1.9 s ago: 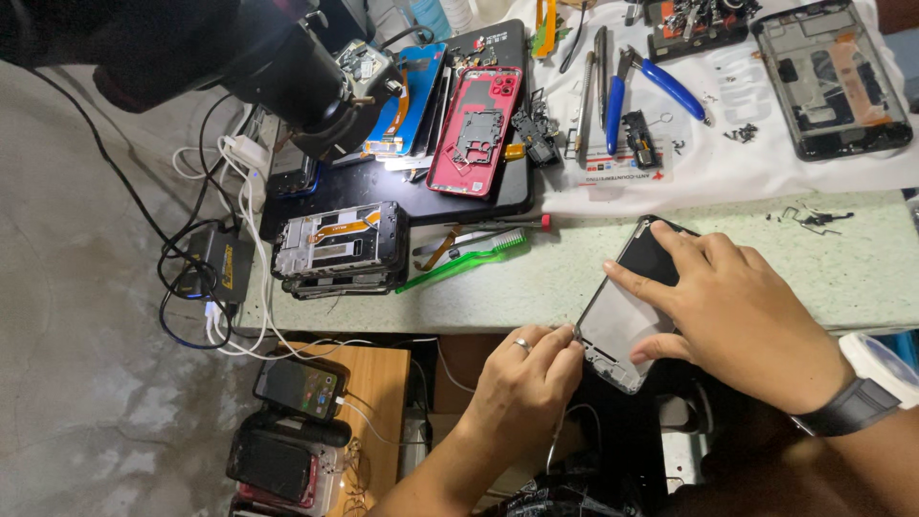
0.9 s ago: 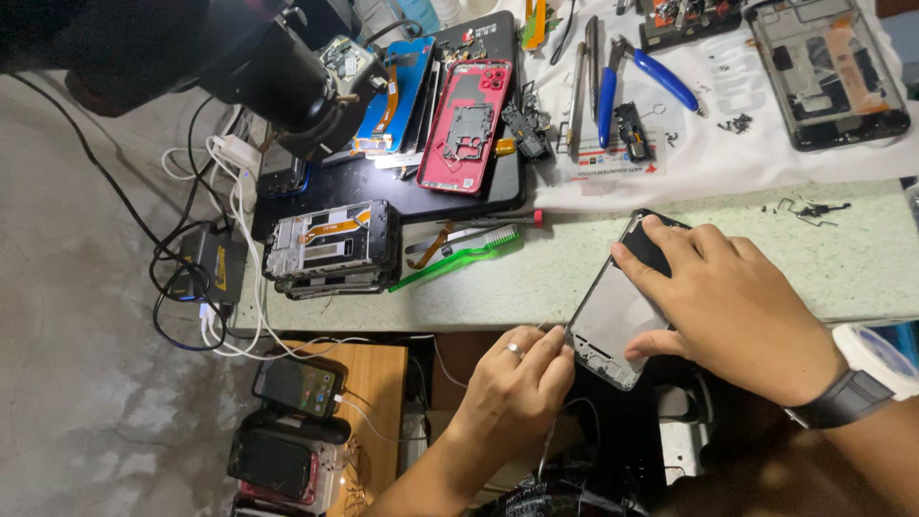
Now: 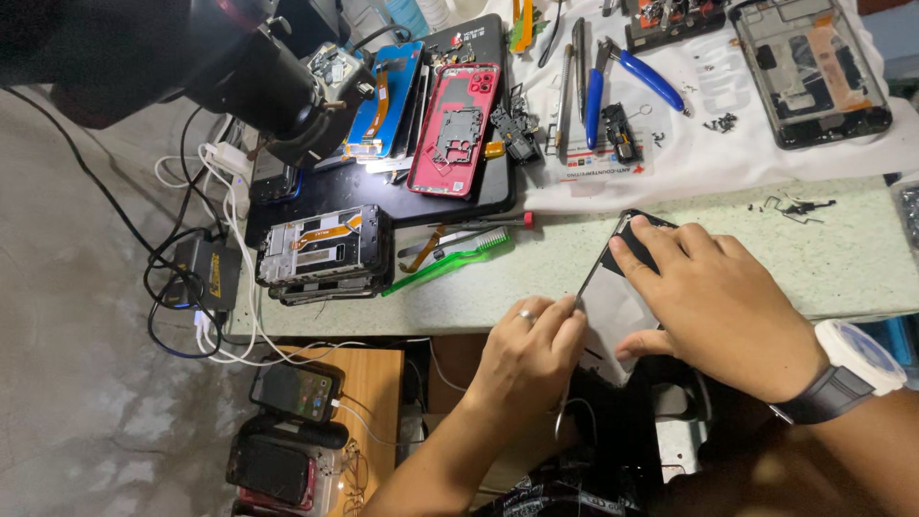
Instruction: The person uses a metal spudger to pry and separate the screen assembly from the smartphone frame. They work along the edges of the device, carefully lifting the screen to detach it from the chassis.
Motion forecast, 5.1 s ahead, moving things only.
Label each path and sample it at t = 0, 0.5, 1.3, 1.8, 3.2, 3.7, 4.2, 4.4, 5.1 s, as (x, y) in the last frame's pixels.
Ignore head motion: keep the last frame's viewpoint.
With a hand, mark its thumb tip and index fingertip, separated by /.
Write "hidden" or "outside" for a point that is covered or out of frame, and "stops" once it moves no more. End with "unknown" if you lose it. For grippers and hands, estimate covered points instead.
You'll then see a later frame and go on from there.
metal spudger: (569, 373) (580, 358) (574, 370) (582, 355) (579, 363) (575, 364) (585, 353) (578, 359) (568, 336)
left hand: (575, 333)/(577, 314) (585, 321)/(587, 298) (580, 330)/(583, 306) (587, 316)/(592, 293) (582, 328)/(582, 310) (579, 331)/(577, 314) (593, 315)/(590, 302) (584, 327)/(582, 310) (554, 313)/(575, 293)
right hand: (626, 355)/(620, 244) (627, 353)/(620, 243) (627, 351)/(622, 241) (630, 353)/(625, 237) (626, 356)/(615, 240) (628, 352)/(592, 265) (631, 351)/(593, 270) (627, 348)/(595, 268) (621, 336)/(601, 269)

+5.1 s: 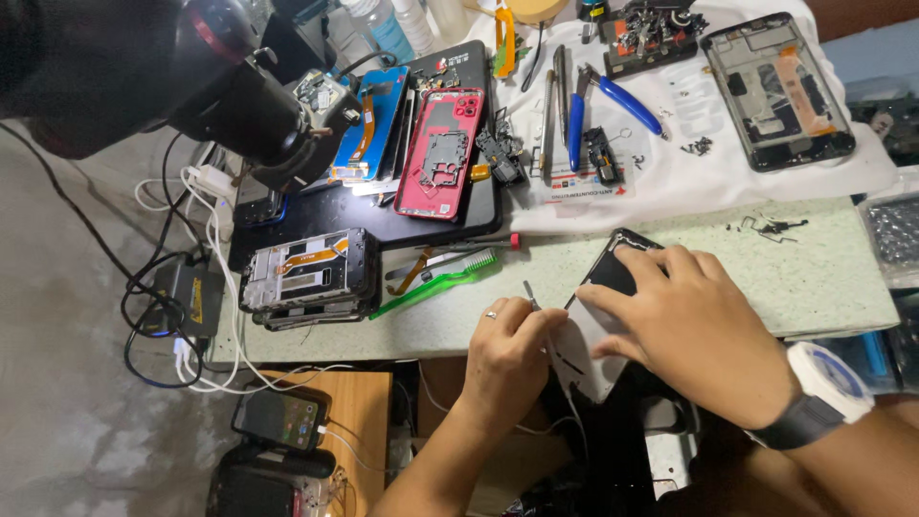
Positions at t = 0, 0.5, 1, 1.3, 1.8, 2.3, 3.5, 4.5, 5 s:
metal spudger: (553, 356) (551, 352) (547, 358) (549, 353) (551, 357) (551, 357) (543, 364) (543, 362) (556, 380)
left hand: (539, 334)/(558, 314) (537, 340)/(555, 313) (534, 342)/(552, 321) (539, 337)/(554, 320) (535, 339)/(555, 318) (538, 337)/(557, 320) (549, 334)/(554, 324) (547, 332)/(551, 322) (558, 356)/(562, 344)
right hand: (604, 354)/(583, 289) (572, 306)/(569, 296) (578, 301)/(575, 291) (583, 303)/(584, 294) (590, 307)/(590, 299) (591, 306)/(589, 298) (581, 302)/(581, 293) (681, 335)/(698, 326) (600, 348)/(575, 292)

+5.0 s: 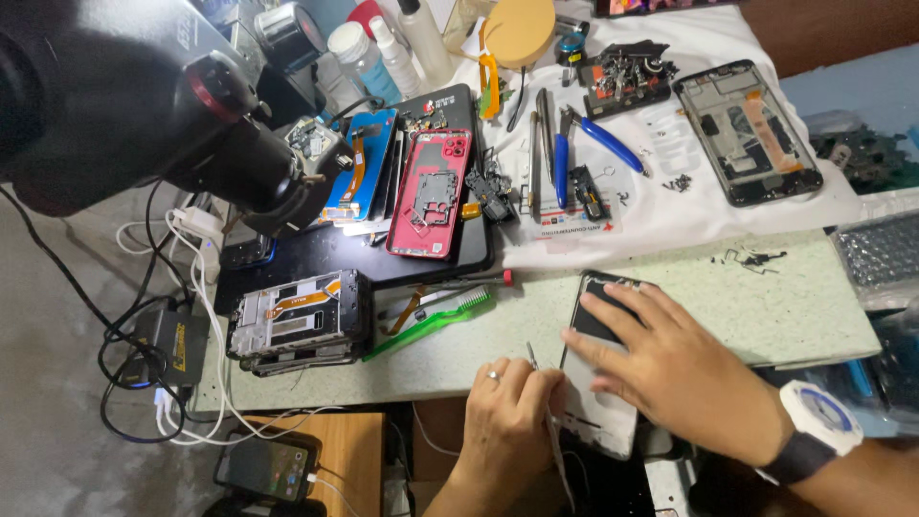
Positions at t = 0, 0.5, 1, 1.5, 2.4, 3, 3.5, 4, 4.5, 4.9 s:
metal spudger: (551, 422) (544, 427) (549, 431) (551, 441) (562, 408) (574, 358) (546, 431) (549, 449) (551, 455) (566, 433)
left hand: (552, 397)/(556, 384) (558, 398)/(565, 362) (566, 404)/(569, 377) (561, 424)/(563, 388) (574, 383)/(569, 353) (581, 329)/(576, 321) (558, 410)/(559, 375) (561, 420)/(564, 389) (562, 418)/(561, 388) (566, 403)/(566, 368)
right hand: (594, 387)/(567, 332) (600, 395)/(574, 331) (599, 400)/(575, 332) (603, 399)/(577, 319) (604, 398)/(573, 319) (600, 399)/(589, 319) (602, 399)/(570, 318) (599, 400)/(564, 330) (600, 400)/(569, 326) (598, 397)/(565, 333)

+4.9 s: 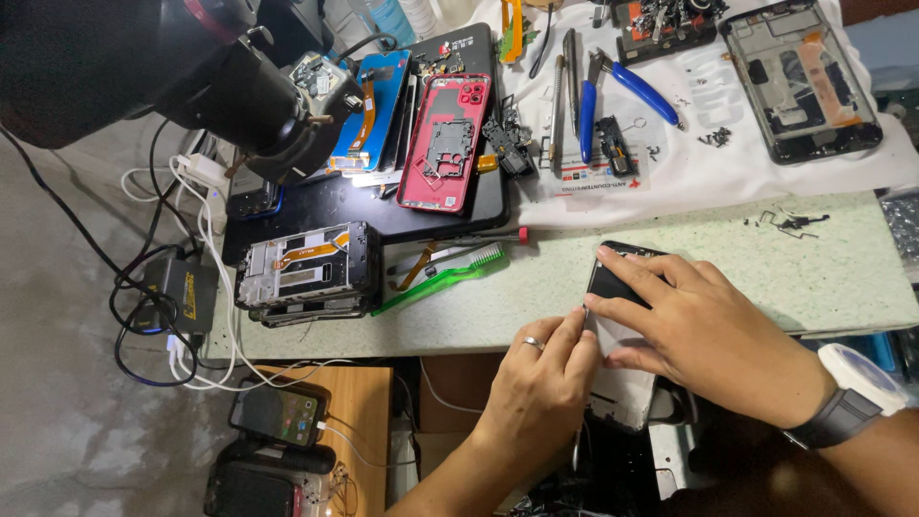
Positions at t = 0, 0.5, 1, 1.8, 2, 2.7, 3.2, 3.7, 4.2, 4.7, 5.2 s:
black and silver phone frame: (625, 336) (625, 345) (623, 342) (616, 345) (614, 345) (618, 346) (612, 342) (608, 341) (614, 343) (626, 356) (628, 356)
metal spudger: (582, 395) (586, 374) (582, 375) (560, 404) (559, 405) (572, 385) (577, 354) (575, 329) (576, 314) (562, 341) (558, 341)
left hand: (583, 365)/(586, 330) (597, 346)/(588, 330) (588, 349)/(590, 319) (581, 357)/(569, 362) (580, 353)/(567, 362) (583, 361)/(583, 343) (593, 311)/(588, 308) (596, 290)/(584, 296) (599, 280)/(589, 282) (576, 317)/(579, 297) (572, 325)/(570, 311)
right hand: (617, 361)/(587, 294) (620, 369)/(596, 281) (620, 369)/(596, 283) (609, 372)/(603, 287) (605, 372)/(602, 288) (617, 372)/(602, 289) (608, 368)/(607, 289) (601, 372)/(610, 290) (613, 373)/(612, 294) (633, 376)/(612, 310) (633, 376)/(614, 311)

